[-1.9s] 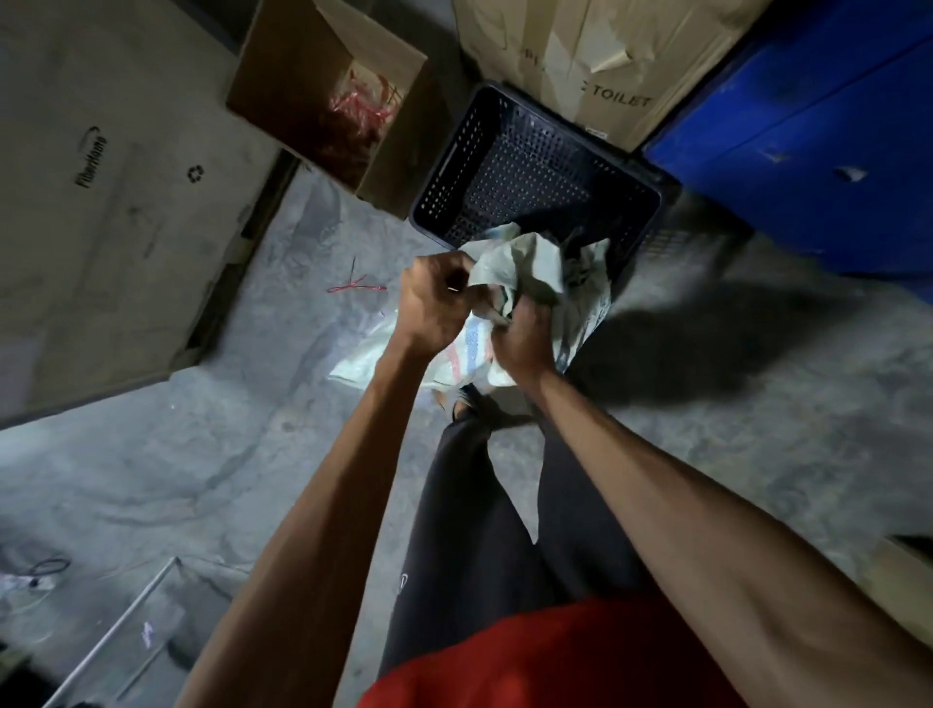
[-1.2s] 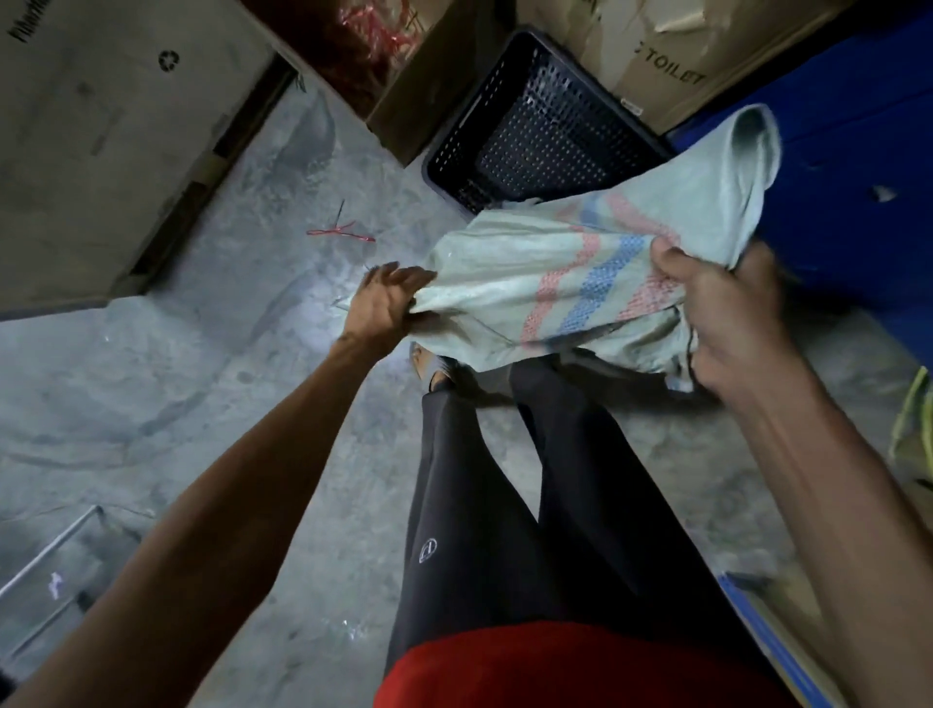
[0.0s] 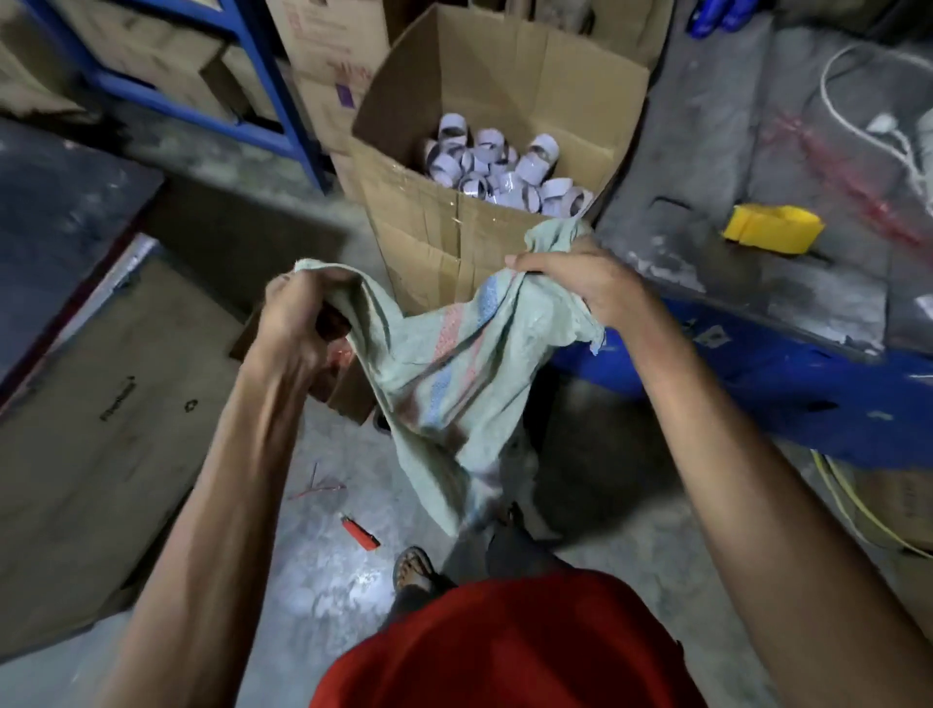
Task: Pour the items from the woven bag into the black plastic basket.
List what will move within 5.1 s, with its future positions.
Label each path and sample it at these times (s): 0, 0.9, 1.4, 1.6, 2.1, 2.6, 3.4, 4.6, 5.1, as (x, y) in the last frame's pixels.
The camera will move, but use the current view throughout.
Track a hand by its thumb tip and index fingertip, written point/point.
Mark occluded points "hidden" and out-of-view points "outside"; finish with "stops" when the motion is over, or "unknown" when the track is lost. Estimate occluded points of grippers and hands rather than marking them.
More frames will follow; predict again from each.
pale green striped woven bag: (455, 377) (488, 288) (469, 264) (476, 256) (473, 265) (528, 193) (514, 246) (588, 244) (543, 220)
left hand: (356, 287)/(360, 285) outside outside outside outside (414, 11)/outside (528, 40)/(517, 20) (474, 186)/(499, 192) (448, 131)/(472, 124)
right hand: (495, 266)/(520, 265) outside outside outside (514, 296)/(562, 162) (508, 135)/(558, 112) (523, 307)/(520, 252) outside outside

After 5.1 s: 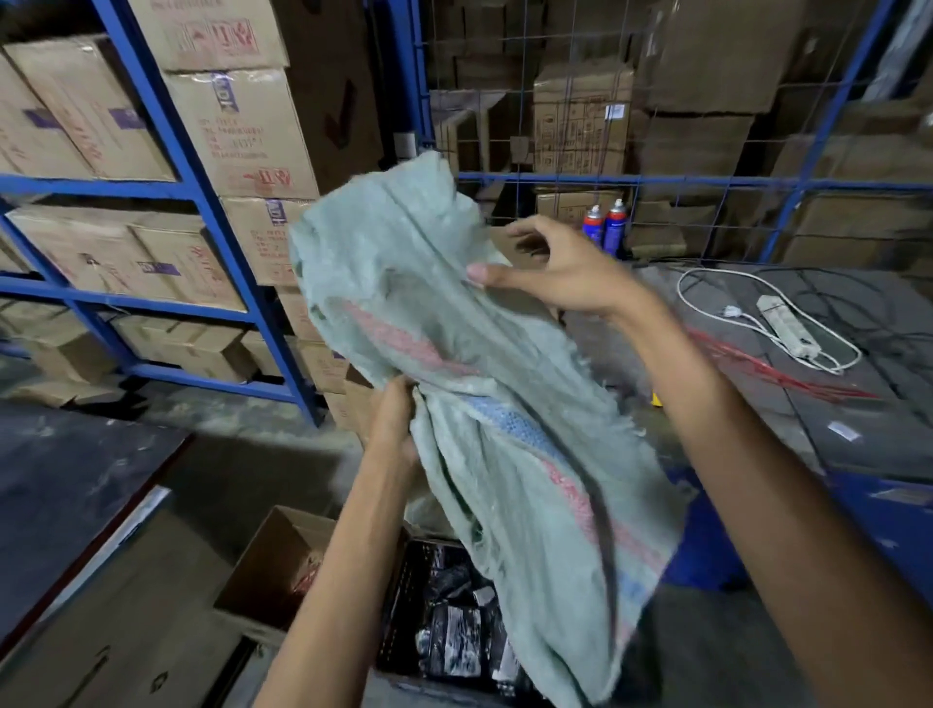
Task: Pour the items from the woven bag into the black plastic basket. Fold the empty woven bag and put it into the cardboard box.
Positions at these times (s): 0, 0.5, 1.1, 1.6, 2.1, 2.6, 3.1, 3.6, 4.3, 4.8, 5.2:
pale green striped woven bag: (488, 416) (494, 452) (474, 395) (311, 438) (235, 523) (274, 553) (302, 581) stops
left hand: (417, 374)/(430, 369) (377, 375)/(390, 369) (409, 382)/(431, 360) (268, 432)/(258, 434) (222, 520)/(211, 532) (271, 550)/(260, 563) (294, 575)/(282, 590) (275, 625)/(261, 626) outside outside outside
right hand: (469, 272)/(492, 237) (470, 440)/(478, 377) (455, 294)/(453, 280) (299, 374)/(312, 320) (232, 519)/(245, 457) (272, 555)/(286, 541) (307, 577)/(318, 559) (303, 605)/(301, 583) outside outside outside

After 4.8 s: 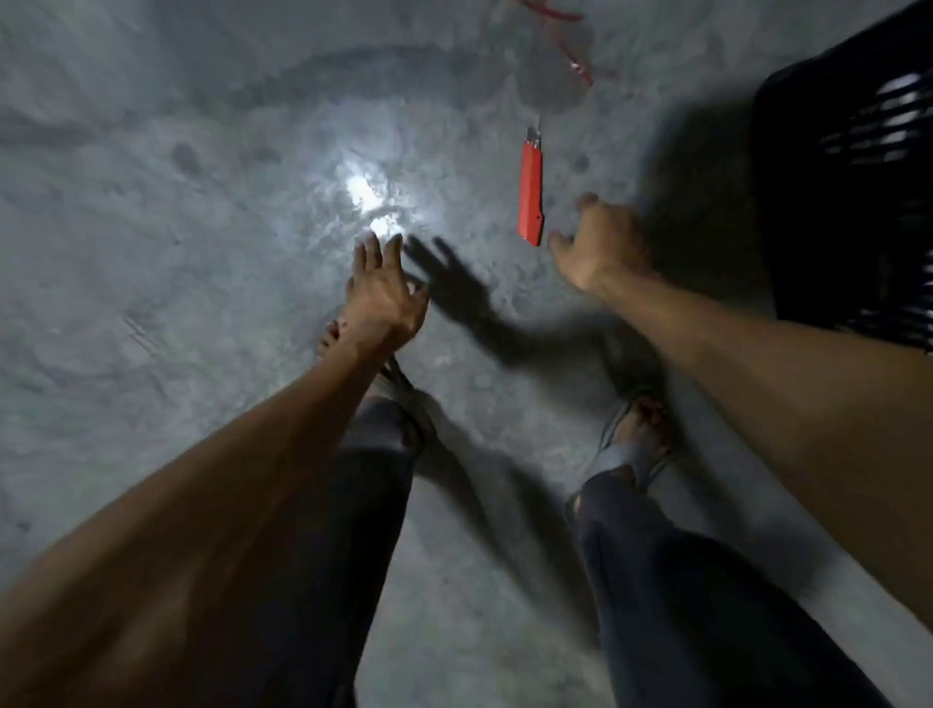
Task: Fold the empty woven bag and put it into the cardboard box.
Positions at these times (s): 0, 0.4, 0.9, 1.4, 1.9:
red utility knife: (531, 187) (534, 165) (528, 192) hidden hidden
left hand: (423, 281)/(389, 234) (436, 242)/(406, 195) (427, 253)/(397, 204) unknown
right hand: (545, 232)/(573, 222) (520, 190)/(541, 180) (516, 213)/(536, 210) unknown

